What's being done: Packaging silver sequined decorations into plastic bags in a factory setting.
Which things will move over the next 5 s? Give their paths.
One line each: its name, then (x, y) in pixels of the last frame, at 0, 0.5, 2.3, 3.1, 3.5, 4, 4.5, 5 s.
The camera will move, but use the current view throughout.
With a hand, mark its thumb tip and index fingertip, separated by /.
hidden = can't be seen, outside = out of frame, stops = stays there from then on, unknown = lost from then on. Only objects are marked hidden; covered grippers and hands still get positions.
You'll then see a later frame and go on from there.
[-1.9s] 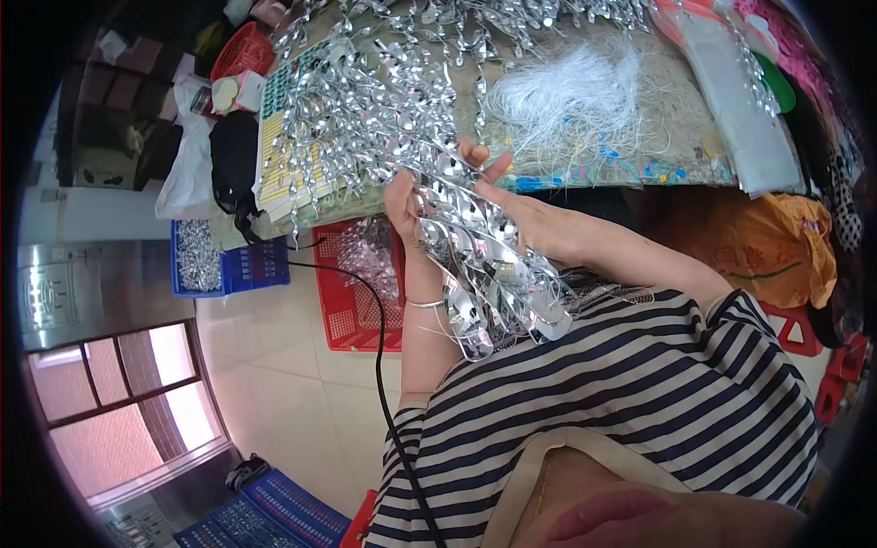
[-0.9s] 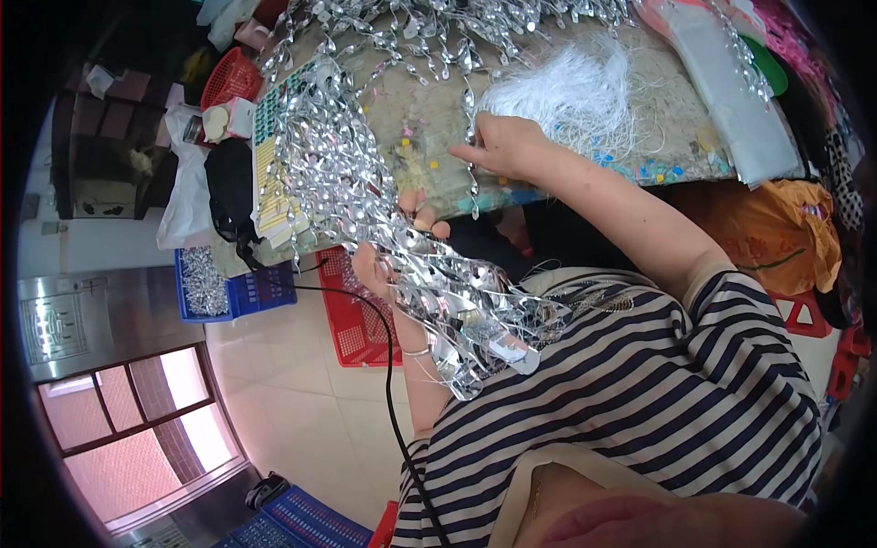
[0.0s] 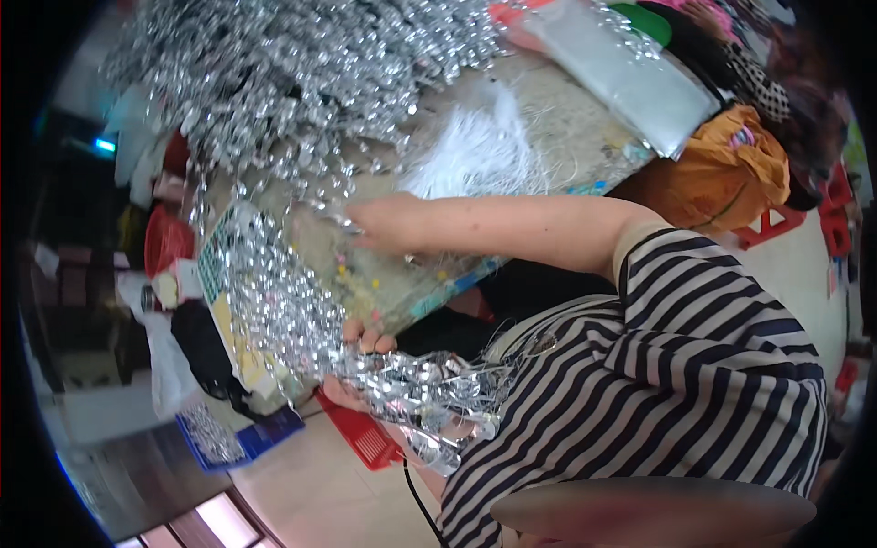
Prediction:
bunch of silver spiral decorations: (363, 370) (366, 331) (381, 349) (377, 388) (374, 389) (360, 412) (360, 405) (359, 404)
single silver spiral strand: (326, 212) (359, 236) stops
clear plastic bag with red strip: (617, 75) (617, 75) (641, 21) (383, 230) (385, 240) (398, 238) (355, 209) (276, 196)
left hand: (327, 376)/(343, 333) (336, 336)/(359, 298) (346, 353)/(357, 302) (324, 392)/(340, 348) (323, 394)/(338, 350) (324, 419)/(329, 380) (320, 412)/(327, 374) (322, 413)/(329, 373)
right hand: (365, 236)/(370, 222) (638, 34)/(641, 32) outside (443, 235)/(431, 255) (374, 170)/(362, 155) (303, 170)/(296, 155) (267, 149)/(271, 139) (197, 105)/(223, 110)

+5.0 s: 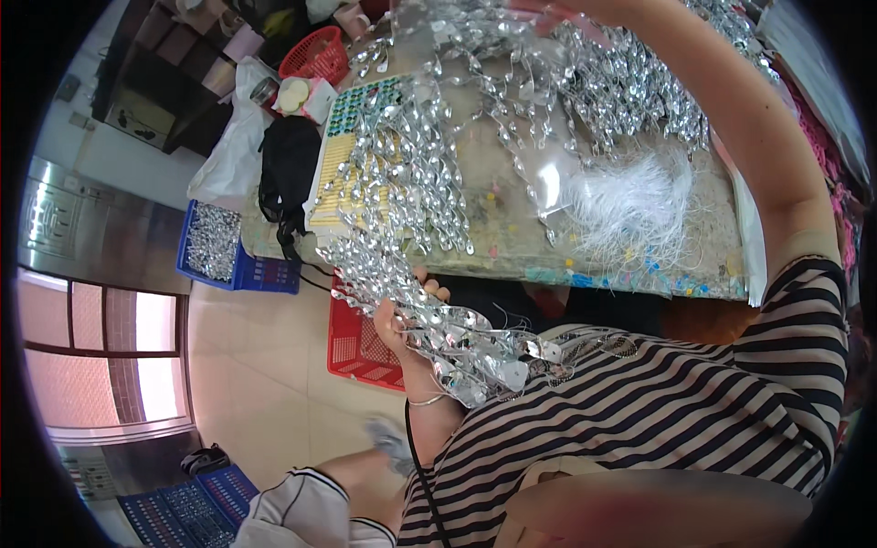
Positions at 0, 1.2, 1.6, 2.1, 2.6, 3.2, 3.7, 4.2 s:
clear plastic bag with red strip: (493, 103) (528, 187) (519, 185) (515, 190) (519, 200) (512, 206) (512, 200) (511, 198)
left hand: (382, 300)/(414, 271) (382, 298)/(400, 264) (377, 298)/(397, 263) (377, 298)/(396, 266) (376, 298)/(404, 272) (378, 299)/(413, 275) (378, 298)/(411, 273) (386, 294)/(423, 263)
right hand: outside/(519, 9) (568, 220)/(558, 224) (561, 220)/(557, 224) (560, 211)/(559, 227) (583, 259)/(577, 248) (573, 232)/(554, 212) (587, 228)/(569, 214) (544, 204)/(544, 197)

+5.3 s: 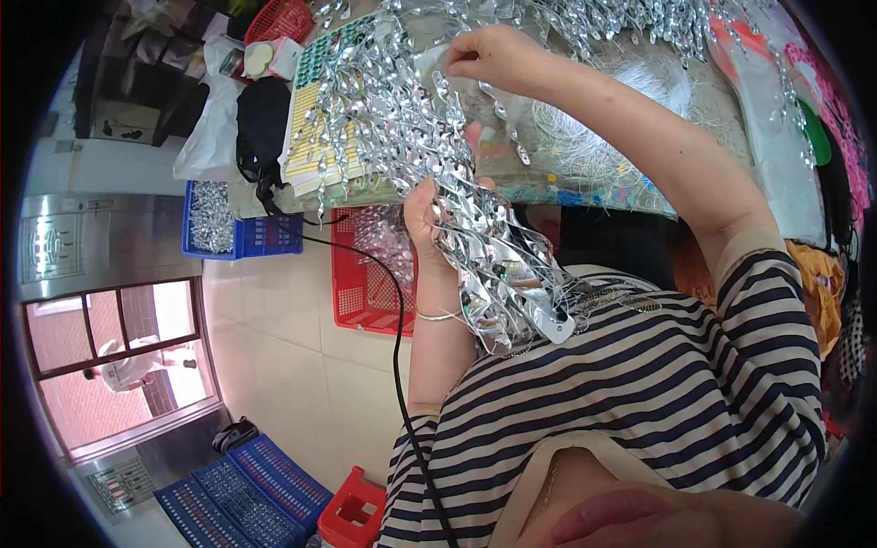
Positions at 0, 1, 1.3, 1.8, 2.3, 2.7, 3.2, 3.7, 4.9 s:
bunch of silver spiral decorations: (459, 205) (495, 199) (511, 199) (569, 163) (549, 177) (588, 113) (710, 129) (725, 202) (717, 215)
clear plastic bag with red strip: (459, 82) (510, 104) (510, 104) (510, 104) (510, 104) (510, 104) (510, 104) (509, 117) (505, 119)
left hand: (429, 177)/(463, 138) (438, 146)/(475, 131) (420, 145)/(480, 114) (462, 135)/(501, 88) (456, 171)/(510, 148) (531, 96)/(557, 88) (550, 170)/(537, 133) (489, 165)/(491, 135) (471, 177)/(493, 151)
right hand: (454, 74)/(455, 69) (450, 223)/(475, 143) (472, 231)/(505, 132) (546, 196)/(543, 93) (528, 210)/(516, 125) (565, 135)/(566, 44) (700, 149)/(696, 60) (726, 238)/(723, 147) (716, 250)/(702, 182)

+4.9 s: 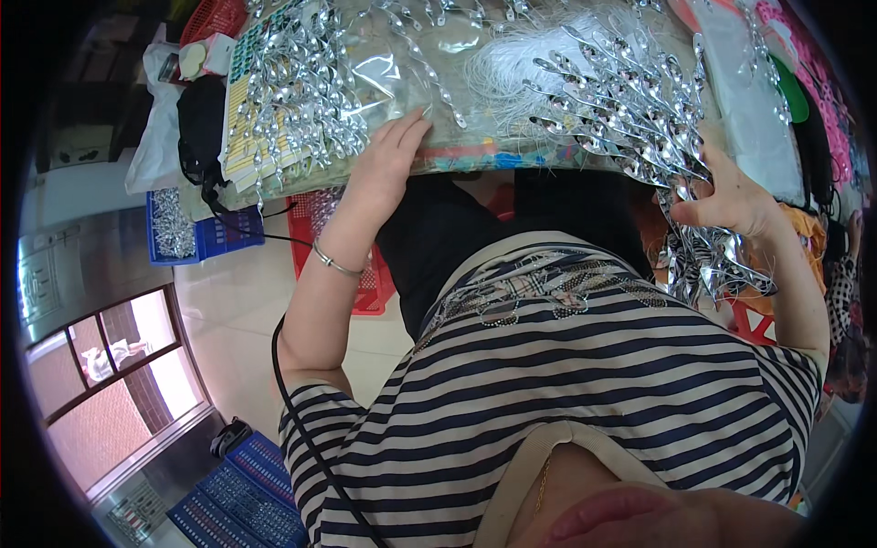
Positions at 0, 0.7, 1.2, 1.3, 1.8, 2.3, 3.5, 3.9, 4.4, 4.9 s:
bunch of silver spiral decorations: (678, 171) (682, 170) (637, 174) (635, 167) (641, 166) (659, 158) (625, 145) (624, 156) (615, 160) (609, 157)
clear plastic bag with red strip: (418, 85) (427, 74) (451, 59) (446, 54) (465, 45) (487, 43) (441, 50) (469, 36) (475, 36) (510, 6)
left hand: (403, 150)/(423, 120) (432, 114)/(431, 104) (532, 95)/(538, 87) (523, 96)/(529, 91) (496, 71)/(494, 63) (527, 59)/(525, 54) (510, 40)/(500, 33) (526, 49)/(509, 45) (513, 56)/(506, 50) (552, 64)/(552, 59)
right hand: (677, 211)/(660, 136) (686, 216)/(670, 126) (657, 233)/(639, 151) (654, 227)/(630, 148) (654, 216)/(630, 146) (669, 204)/(644, 118) (628, 189)/(614, 116) (633, 204)/(612, 130) (625, 210)/(602, 145) (617, 202)/(590, 140)

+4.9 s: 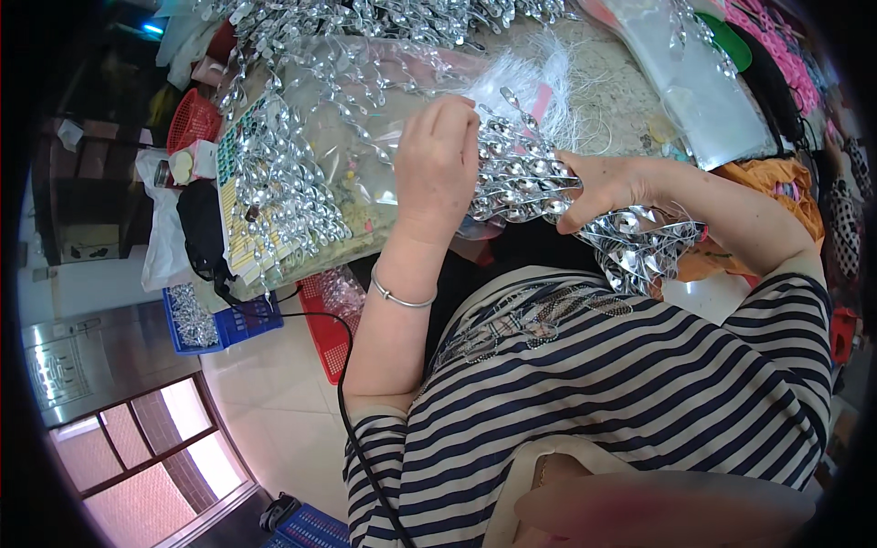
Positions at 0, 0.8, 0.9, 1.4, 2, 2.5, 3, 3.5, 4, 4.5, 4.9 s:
bunch of silver spiral decorations: (555, 189) (551, 171) (546, 157) (521, 136) (507, 147) (501, 144) (486, 152) (453, 166) (446, 177) (436, 180) (433, 173)
clear plastic bag with red strip: (370, 123) (374, 90) (371, 78) (361, 78) (376, 103) (378, 113) (378, 104) (342, 127) (332, 152) (316, 144) (316, 134)
left hand: (471, 124)/(466, 121) (501, 142)/(500, 138) (495, 144)/(494, 139) (412, 140)/(422, 117) (380, 164)/(342, 149) (382, 186)/(371, 162) (391, 177)/(375, 171) (429, 178)/(434, 174) (422, 222)/(417, 210) (410, 133)/(373, 100) (380, 140)/(375, 112)
right hand: (567, 231)/(538, 176) (559, 218)/(525, 161) (557, 208)/(518, 144) (526, 183)/(508, 108) (511, 188)/(492, 116) (510, 171)/(500, 122) (490, 177)/(485, 124) (458, 193)/(448, 144) (442, 200)/(441, 173) (429, 207)/(425, 188) (430, 210)/(434, 181)

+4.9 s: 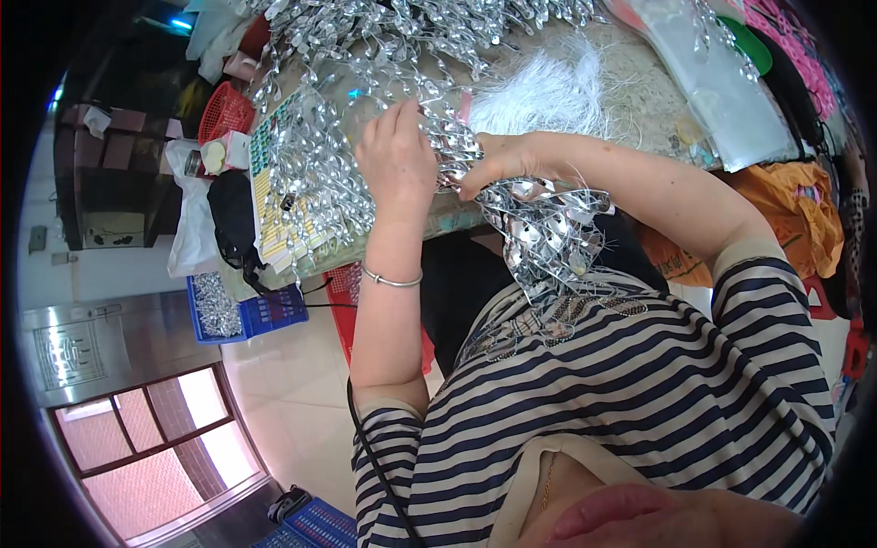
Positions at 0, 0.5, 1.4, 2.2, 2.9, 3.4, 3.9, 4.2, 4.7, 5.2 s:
bunch of silver spiral decorations: (469, 164) (467, 169) (458, 155) (456, 156) (433, 170) (420, 194) (423, 183) (437, 175) (443, 170) (457, 166)
clear plastic bag with red strip: (356, 123) (349, 125) (324, 84) (317, 107) (321, 126) (333, 144) (335, 129) (354, 113) (359, 96) (372, 88)
left hand: (418, 131)/(414, 105) (406, 121)/(413, 105) (408, 120)/(430, 87) (434, 176)/(439, 151) (422, 191)/(356, 169) (394, 203)/(395, 185) (358, 178)/(353, 168) (367, 154)/(367, 145) (366, 140)/(375, 136) (371, 133)/(392, 128)
right hand: (467, 198)/(469, 174) (463, 206)/(456, 184) (462, 196)/(459, 109) (441, 188)/(436, 122) (430, 196)/(422, 144) (420, 221)/(416, 171) (434, 207)/(428, 172) (447, 186)/(431, 168) (455, 174)/(441, 159) (467, 160)/(452, 154)

